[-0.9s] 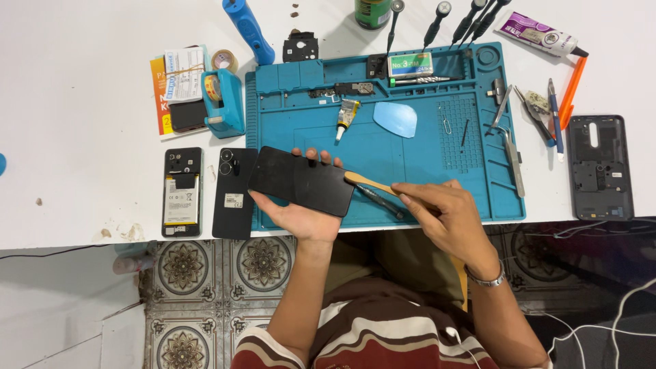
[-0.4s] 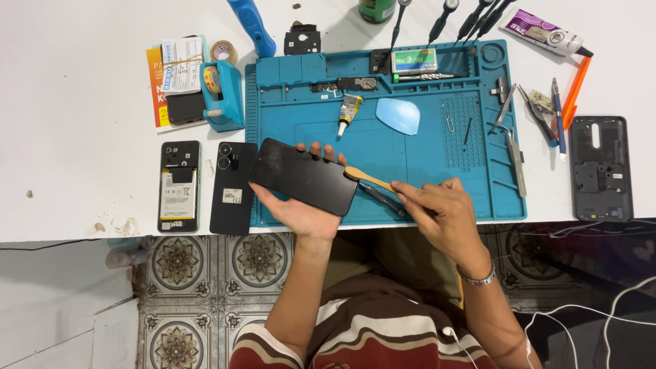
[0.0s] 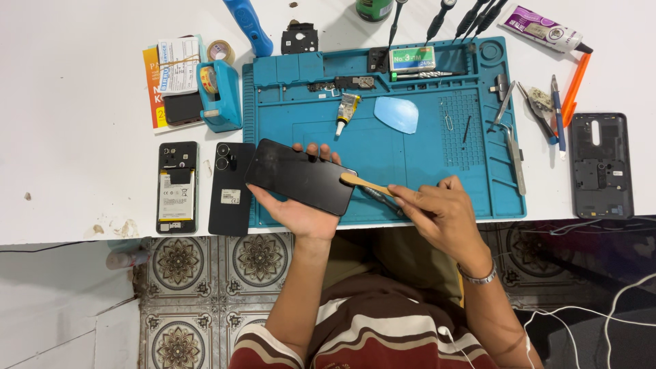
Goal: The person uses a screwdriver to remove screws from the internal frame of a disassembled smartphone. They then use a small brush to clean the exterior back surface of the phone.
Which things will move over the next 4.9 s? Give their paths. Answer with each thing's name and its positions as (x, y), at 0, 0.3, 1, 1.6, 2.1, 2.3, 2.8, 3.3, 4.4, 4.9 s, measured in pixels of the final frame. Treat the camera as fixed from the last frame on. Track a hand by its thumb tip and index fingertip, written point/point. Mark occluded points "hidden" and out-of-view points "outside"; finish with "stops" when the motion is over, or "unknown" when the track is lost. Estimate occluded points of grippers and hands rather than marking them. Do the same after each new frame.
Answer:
wooden toothbrush: (383, 190) (379, 190) (372, 194) (373, 200) (374, 215) (370, 211) (368, 211) (359, 211) (371, 189) (369, 186)
right hand: (400, 201)/(392, 187) (397, 202)/(388, 190) (391, 207)/(381, 192) (392, 214)/(381, 201) (393, 222)/(383, 213) (389, 220)/(381, 212) (383, 222)/(373, 211) (378, 215)/(369, 206) (387, 197)/(382, 185) (383, 195)/(378, 184)

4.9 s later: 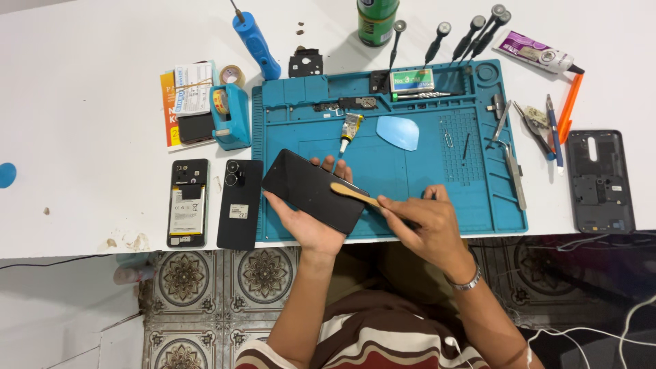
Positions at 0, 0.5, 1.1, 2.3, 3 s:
wooden toothbrush: (372, 202) (363, 211) (368, 206) (360, 207) (368, 192)
right hand: (386, 210)/(381, 199) (379, 217)/(373, 205) (380, 216)/(371, 205) (371, 213)/(363, 202) (376, 205)/(371, 192)

